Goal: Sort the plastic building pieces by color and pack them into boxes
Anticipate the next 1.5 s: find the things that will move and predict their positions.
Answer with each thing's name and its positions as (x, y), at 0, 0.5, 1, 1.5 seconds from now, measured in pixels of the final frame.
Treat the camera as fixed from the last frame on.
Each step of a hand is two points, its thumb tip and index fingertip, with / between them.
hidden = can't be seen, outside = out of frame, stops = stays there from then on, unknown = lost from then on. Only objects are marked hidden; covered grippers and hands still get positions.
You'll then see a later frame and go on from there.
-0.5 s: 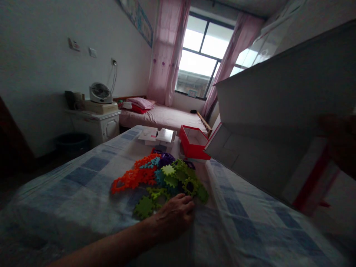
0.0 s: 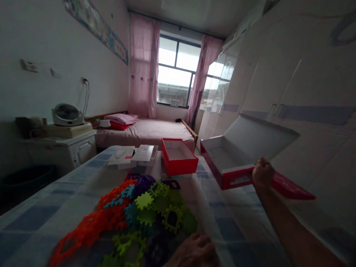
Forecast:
red shoebox with hinged lid: (236, 161) (214, 162) (212, 164) (212, 164)
bunch of green building pieces: (159, 215) (159, 215) (155, 219) (140, 230)
pile of multicolored building pieces: (128, 215) (128, 215) (139, 219) (137, 216)
left hand: (215, 263)/(214, 252) (216, 265)/(213, 254) (149, 205)/(153, 196) (109, 206)/(109, 192)
right hand: (262, 155)/(254, 161) (231, 164)/(227, 166) (178, 186)/(175, 182) unknown

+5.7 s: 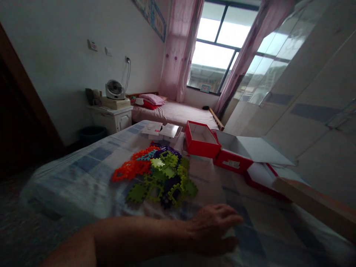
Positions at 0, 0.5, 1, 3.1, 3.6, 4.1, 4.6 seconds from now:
shallow tan box lid: hidden hidden (202, 151) outside outside (308, 189) (308, 189)
bunch of yellow building pieces: hidden hidden (173, 166) hidden hidden (166, 168) (161, 177)
left hand: (239, 244)/(243, 220) (169, 165)/(174, 157) (173, 177)/(172, 161) unknown

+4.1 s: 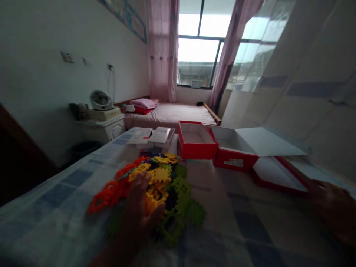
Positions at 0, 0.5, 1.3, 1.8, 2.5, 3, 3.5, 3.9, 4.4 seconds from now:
bunch of green building pieces: (182, 204) (182, 204) (181, 200) (176, 207) hidden hidden hidden hidden hidden
bunch of yellow building pieces: (155, 184) (149, 197) (154, 190) (152, 194) (193, 199) hidden hidden hidden hidden
pile of multicolored building pieces: (150, 194) (151, 197) (158, 192) (155, 193) (165, 191) (173, 195) (172, 195) (176, 200) (177, 204)
left hand: (158, 202)/(149, 177) (117, 190)/(111, 176) (149, 203)/(141, 176) (136, 202)/(128, 177) (200, 206)/(193, 177) (161, 156)/(155, 152) (171, 165)/(166, 159) (191, 176)/(190, 164) (176, 154)/(174, 152)
right hand: (305, 188)/(300, 179) (186, 216)/(190, 187) (187, 164)/(185, 160) (183, 184)/(185, 171) (208, 187)/(200, 177) (224, 180)/(210, 176) (213, 184)/(206, 175) (212, 184)/(207, 175) (223, 179)/(222, 172)

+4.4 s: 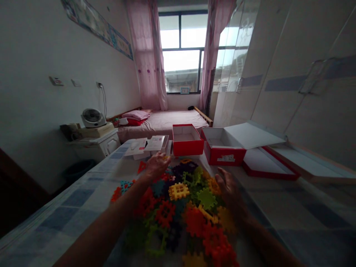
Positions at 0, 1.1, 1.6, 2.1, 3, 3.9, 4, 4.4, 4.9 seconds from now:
pile of multicolored building pieces: (181, 208) (186, 208) (188, 217) (185, 207) (193, 211) (198, 213) (199, 213) (201, 213) (205, 207)
left hand: (173, 159)/(171, 157) (200, 167)/(196, 166) (211, 169)/(211, 166) (129, 191)/(123, 183) (230, 198)/(226, 178) (186, 171)/(184, 164) (197, 171)/(195, 164) (204, 228)/(204, 189) (171, 246)/(176, 203)
right hand: (218, 174)/(217, 169) (218, 174)/(216, 170) (224, 171)/(218, 169) outside/(174, 256) (230, 195)/(225, 179) (233, 185)/(231, 177) (233, 185)/(231, 177) (233, 189)/(233, 175) (194, 263)/(183, 220)

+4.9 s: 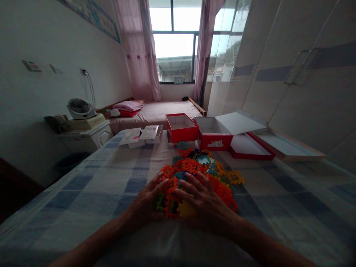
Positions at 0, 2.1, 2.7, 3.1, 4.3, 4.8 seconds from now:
pile of multicolored building pieces: (195, 184) (183, 183) stops
orange plastic building piece: hidden (225, 202) (225, 202) (227, 200) (251, 201) (275, 177)

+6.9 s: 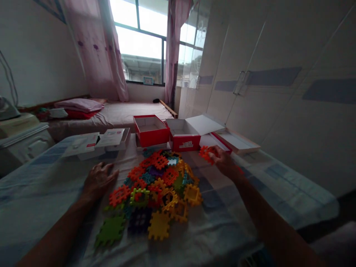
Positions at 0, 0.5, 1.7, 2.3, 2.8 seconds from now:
orange plastic building piece: (208, 154) (217, 167) stops
orange plastic building piece: (170, 176) (170, 176) (169, 178) (223, 168) (223, 168)
right hand: (209, 153)/(206, 151) (194, 155)/(192, 151) (174, 175)/(174, 176) (227, 159)/(227, 155) (210, 154)/(209, 149)

